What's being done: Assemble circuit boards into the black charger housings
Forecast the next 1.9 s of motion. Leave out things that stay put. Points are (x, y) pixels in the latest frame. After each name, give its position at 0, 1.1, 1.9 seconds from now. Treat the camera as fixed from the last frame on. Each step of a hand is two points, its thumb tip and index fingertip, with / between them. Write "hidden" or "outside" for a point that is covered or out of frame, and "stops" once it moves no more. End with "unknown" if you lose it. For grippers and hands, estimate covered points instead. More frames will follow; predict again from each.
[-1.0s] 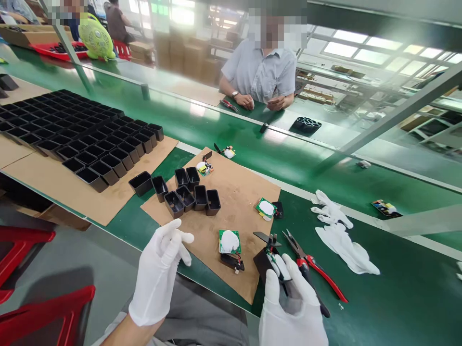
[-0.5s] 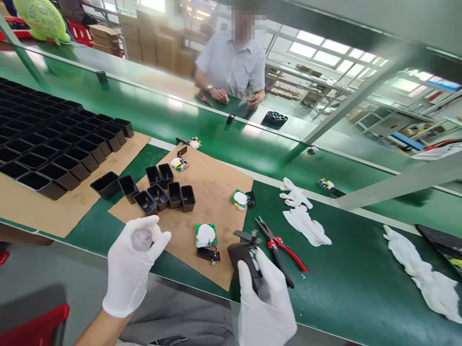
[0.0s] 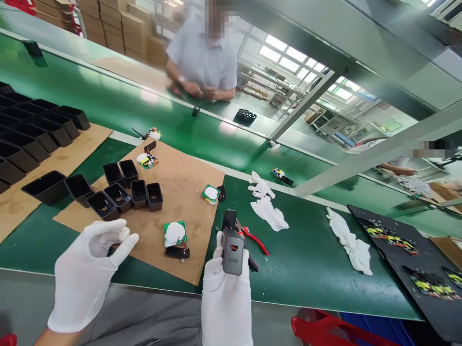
black charger housing: (233, 253) (211, 242) (235, 258)
right hand: (236, 251)/(233, 238) (208, 245)/(214, 232) (243, 244)/(219, 240)

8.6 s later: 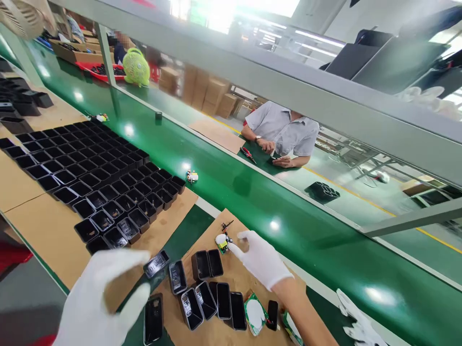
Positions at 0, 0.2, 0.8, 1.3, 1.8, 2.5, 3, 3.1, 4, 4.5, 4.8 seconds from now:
green circuit board with plug cap: (223, 242) (225, 240) (286, 258) outside outside hidden outside outside outside outside outside
black charger housing: (238, 310) (238, 310) (238, 310) (238, 310) outside outside outside outside outside outside outside
left hand: (145, 257)/(146, 244) (185, 189)/(179, 189) (203, 176)/(201, 169) (250, 288)/(248, 261) outside outside outside outside outside outside outside
right hand: (233, 246)/(239, 243) (221, 239)/(229, 239) (282, 257)/(281, 252) outside outside unknown

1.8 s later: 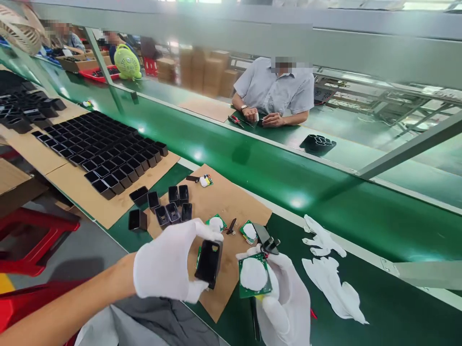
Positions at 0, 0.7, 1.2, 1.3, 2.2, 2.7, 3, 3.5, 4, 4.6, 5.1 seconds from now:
green circuit board with plug cap: (254, 275) (178, 325) (158, 283) (155, 281) (156, 284) (153, 282) (155, 282) (149, 277) (158, 284) (167, 286) (165, 312)
black charger housing: (209, 262) (159, 297) (150, 275) (148, 273) (150, 277) (152, 280) (153, 280) (151, 279) (154, 282) (160, 285) (154, 318)
left hand: (202, 269)/(215, 237) (159, 315)/(175, 263) (152, 294)/(167, 246) (152, 294)/(166, 245) (154, 296)/(166, 249) (154, 296)/(171, 249) (155, 299)/(172, 251) (154, 297)/(173, 251) (160, 307)/(172, 262) (168, 298)/(173, 264) (160, 317)/(165, 290)
right hand: (262, 288)/(259, 255) outside/(198, 279) (148, 321)/(172, 261) (146, 313)/(168, 260) (146, 317)/(167, 263) (145, 313)/(154, 264) (148, 313)/(157, 263) (142, 302)/(157, 256) (132, 304)/(157, 247) (161, 315)/(156, 286) (158, 335)/(157, 321)

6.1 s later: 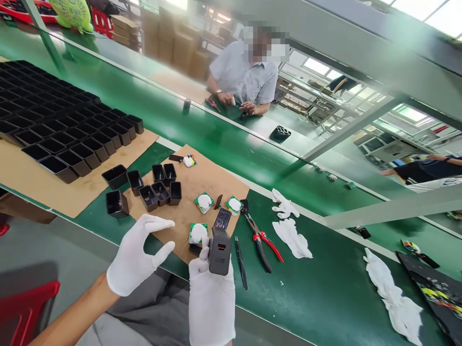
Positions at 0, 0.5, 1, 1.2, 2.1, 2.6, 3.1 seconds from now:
black charger housing: (220, 254) (167, 228) (162, 227) (164, 225) (164, 223) (160, 224) (164, 224)
left hand: (168, 235)/(171, 224) (145, 221)/(149, 215) (143, 222)/(147, 215) (144, 222)/(147, 215) (163, 233)/(164, 213) stops
right hand: (215, 251)/(212, 238) (179, 233)/(178, 222) (174, 232)/(172, 220) stops

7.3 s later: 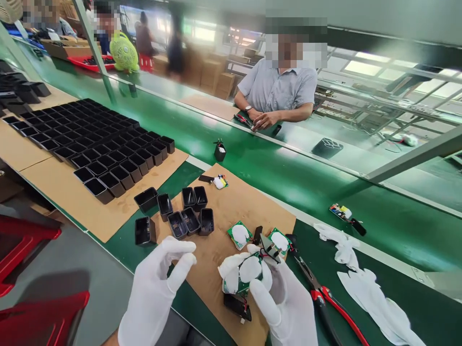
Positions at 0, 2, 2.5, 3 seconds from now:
circuit board with yellow transformer: (243, 271) (206, 260) stops
left hand: (193, 251)/(192, 251) outside outside (184, 310)/(184, 298)

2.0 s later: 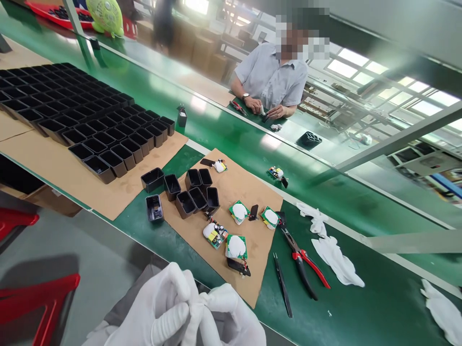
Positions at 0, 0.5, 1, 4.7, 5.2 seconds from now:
left hand: (190, 301)/(184, 307) (205, 339)/(201, 334) (209, 269)/(201, 263) unknown

